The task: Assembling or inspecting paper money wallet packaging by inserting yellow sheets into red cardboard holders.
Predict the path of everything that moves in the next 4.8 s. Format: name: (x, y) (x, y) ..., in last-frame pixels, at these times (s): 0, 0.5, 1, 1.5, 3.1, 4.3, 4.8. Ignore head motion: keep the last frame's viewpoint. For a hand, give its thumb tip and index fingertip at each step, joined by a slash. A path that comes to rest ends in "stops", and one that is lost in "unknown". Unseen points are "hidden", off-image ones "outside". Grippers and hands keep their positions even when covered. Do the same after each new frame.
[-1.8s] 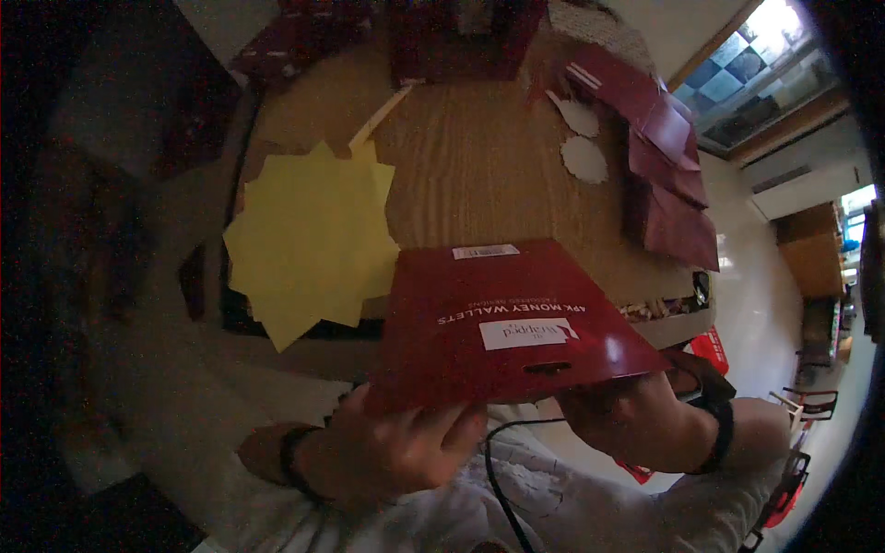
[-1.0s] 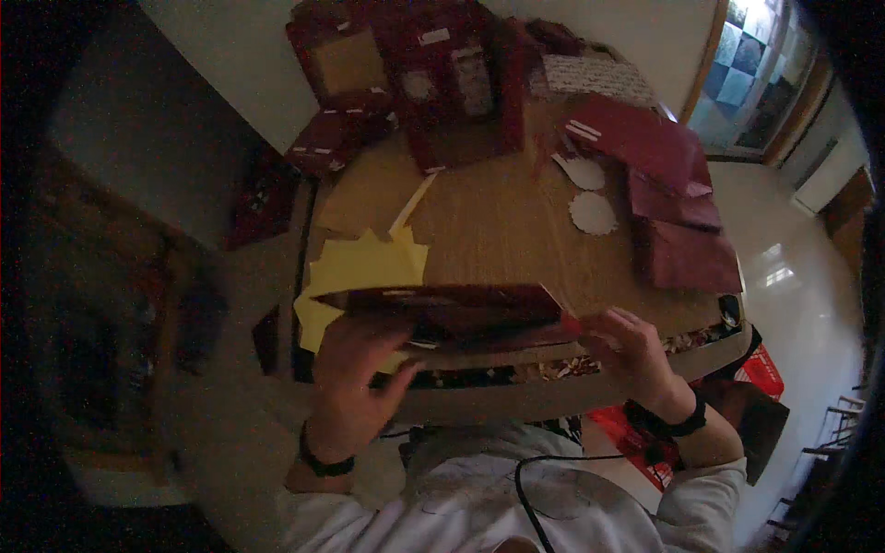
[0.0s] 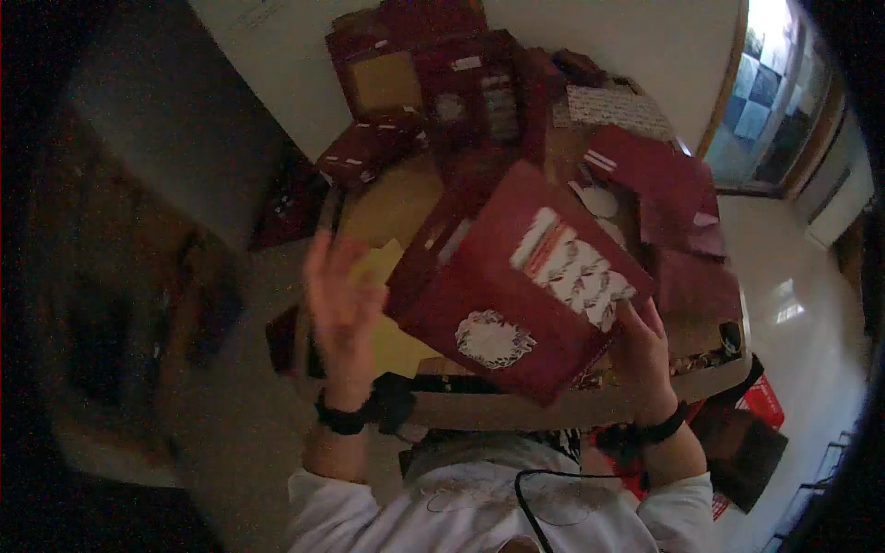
red money wallet package: (519, 288) (517, 381) (510, 372) (513, 366) (514, 367) (513, 392) (516, 400)
left hand: (383, 291)/(354, 247) (464, 389)/(473, 356) (456, 377)/(466, 346) (458, 373)/(459, 342) (505, 408)/(524, 368) (453, 376)/(436, 357) (460, 388)/(453, 376)
right hand: (617, 306)/(615, 286) (581, 370)/(584, 320) (607, 329)/(577, 332) (611, 328)/(578, 329) (549, 370)/(534, 331) (597, 370)/(599, 351) (593, 380)/(596, 366)

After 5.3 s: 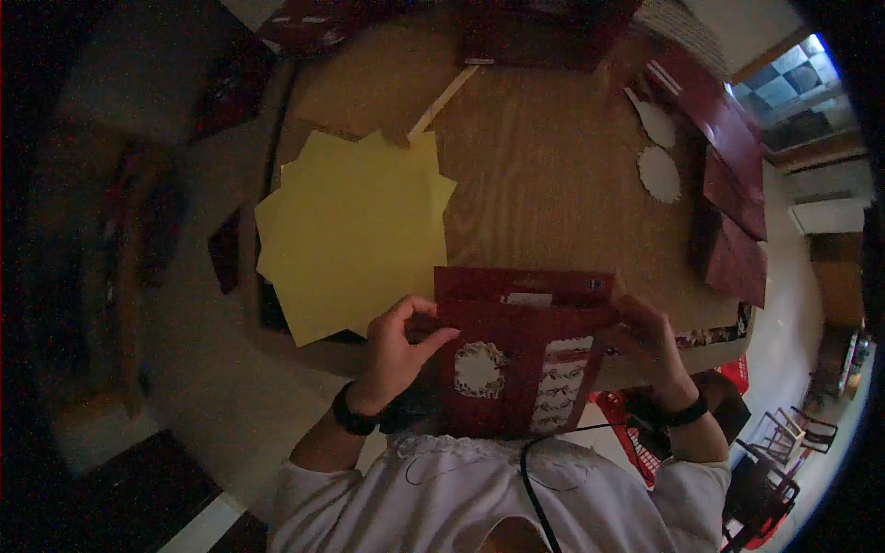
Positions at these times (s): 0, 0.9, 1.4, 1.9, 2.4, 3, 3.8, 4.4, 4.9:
left hand: (452, 332)/(437, 307) (463, 325)/(475, 282) (493, 318)/(508, 282) (498, 314)/(505, 293) (482, 322)/(490, 280) (485, 325)/(489, 293) (486, 336)/(496, 305) (479, 336)/(494, 306) (476, 329)/(494, 300)
right hand: (602, 330)/(602, 305) (588, 330)/(579, 286) (558, 335)/(545, 293) (552, 330)/(547, 290) (560, 331)/(556, 288) (560, 335)/(561, 294) (563, 342)/(565, 312) (588, 333)/(584, 308) (605, 315)/(597, 300)

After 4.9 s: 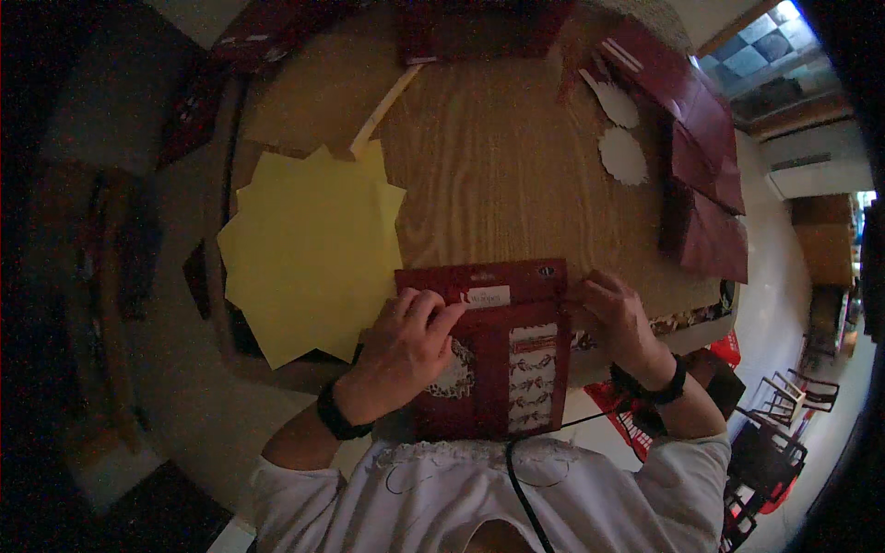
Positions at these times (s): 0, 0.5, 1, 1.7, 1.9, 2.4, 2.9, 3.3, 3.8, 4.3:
red money wallet package: (487, 351) (484, 351) (488, 361) (487, 361) (486, 360) (490, 358) (488, 362) (497, 352) (505, 340) (531, 310)
left hand: (444, 337)/(457, 306) (442, 339)/(459, 311) (460, 350)/(465, 317) (466, 336)/(467, 316) (458, 336)/(471, 316) (472, 379)/(490, 336) (429, 334)/(429, 312) (390, 315)/(387, 297) (408, 352)/(380, 319) (397, 333)/(352, 302)
right hand: (577, 309)/(567, 295) (559, 317)/(557, 296) (562, 326)/(553, 312) (555, 325)/(553, 315) (557, 336)/(548, 307) (540, 361)/(517, 328) (562, 322)/(551, 307) (572, 315)/(566, 295) (615, 329)/(621, 310) (653, 297)/(655, 280)

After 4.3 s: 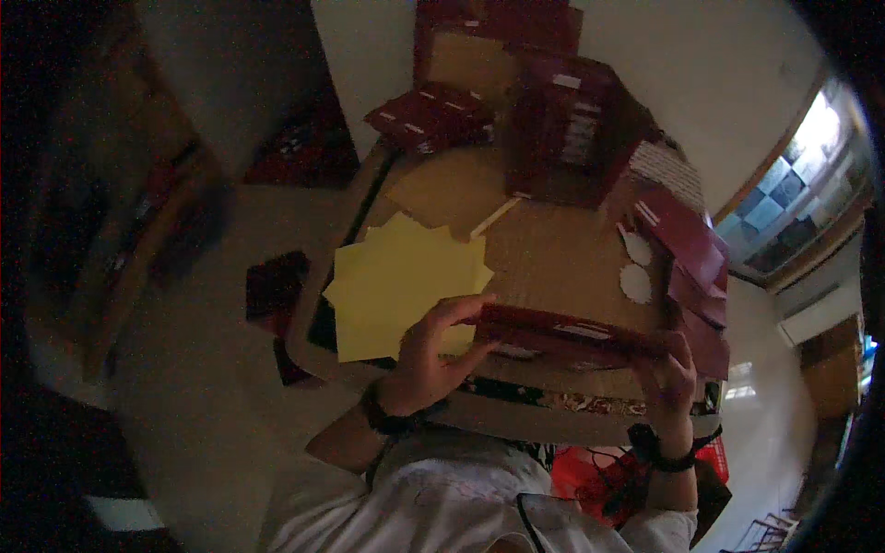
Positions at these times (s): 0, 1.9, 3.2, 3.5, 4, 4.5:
red money wallet package: (570, 340) (549, 346) (566, 331) (556, 342) (560, 331) (712, 66)
left hand: (490, 337)/(482, 301) (521, 352)/(534, 314) (506, 339)/(508, 309) (404, 486)/(411, 470) outside (304, 537)/(328, 552)
right hand: (642, 355)/(643, 342) (569, 337)/(578, 294) (634, 344)/(636, 322) (632, 356)/(626, 334) (635, 355)/(634, 322) (790, 140)/(789, 124)

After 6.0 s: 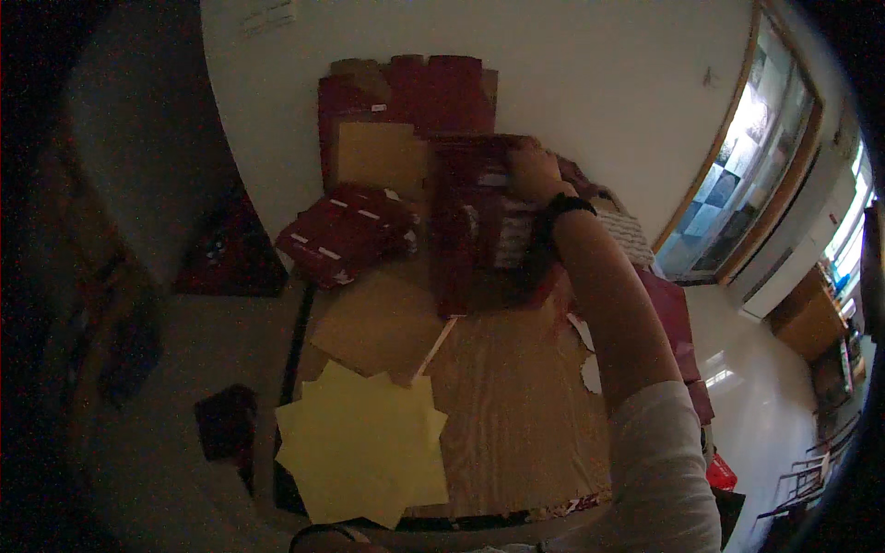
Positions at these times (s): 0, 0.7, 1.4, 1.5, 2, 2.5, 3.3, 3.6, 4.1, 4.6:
red money wallet package: (487, 214) (494, 220) (497, 216) (492, 216) (487, 201) (493, 196) (478, 193) (475, 197) (481, 201) (482, 206)
left hand: outside outside outside outside outside outside (276, 501)/(258, 518) outside outside (265, 543)/(281, 539)
right hand: (500, 172)/(509, 157) (505, 177)/(513, 148) (509, 168)/(504, 150) (505, 169)/(499, 154) (503, 157)/(499, 140) (502, 230)/(504, 223) (490, 260)/(492, 255) (473, 278)/(478, 274) (478, 260)/(473, 242) (485, 278)/(479, 260)

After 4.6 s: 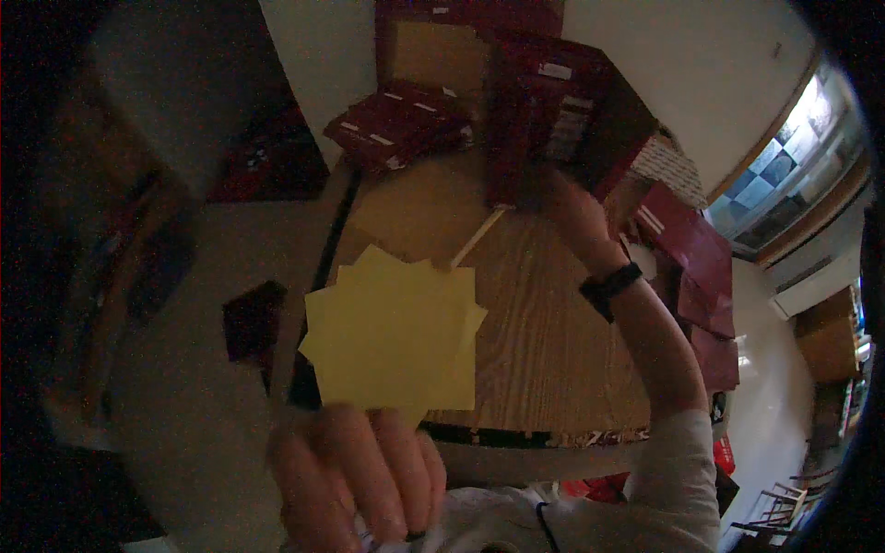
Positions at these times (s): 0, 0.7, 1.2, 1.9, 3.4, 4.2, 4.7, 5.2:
yellow square sheet: (391, 336) (391, 336) (410, 333) (459, 410) (513, 438) (409, 355) (413, 362) (416, 351)
left hand: (297, 541)/(323, 546) (447, 410)/(441, 372) (382, 402)/(353, 361) (381, 436)/(371, 404) (469, 436)/(463, 431) (354, 393)/(358, 384) (435, 442)/(431, 396) (443, 428)/(437, 380)
right hand: (548, 200)/(543, 180) (507, 286)/(492, 260) (483, 289)/(477, 267) (608, 399)/(590, 394) (588, 439)/(585, 420) (601, 416)/(587, 408) (531, 357)/(518, 327) (492, 258)/(492, 244)

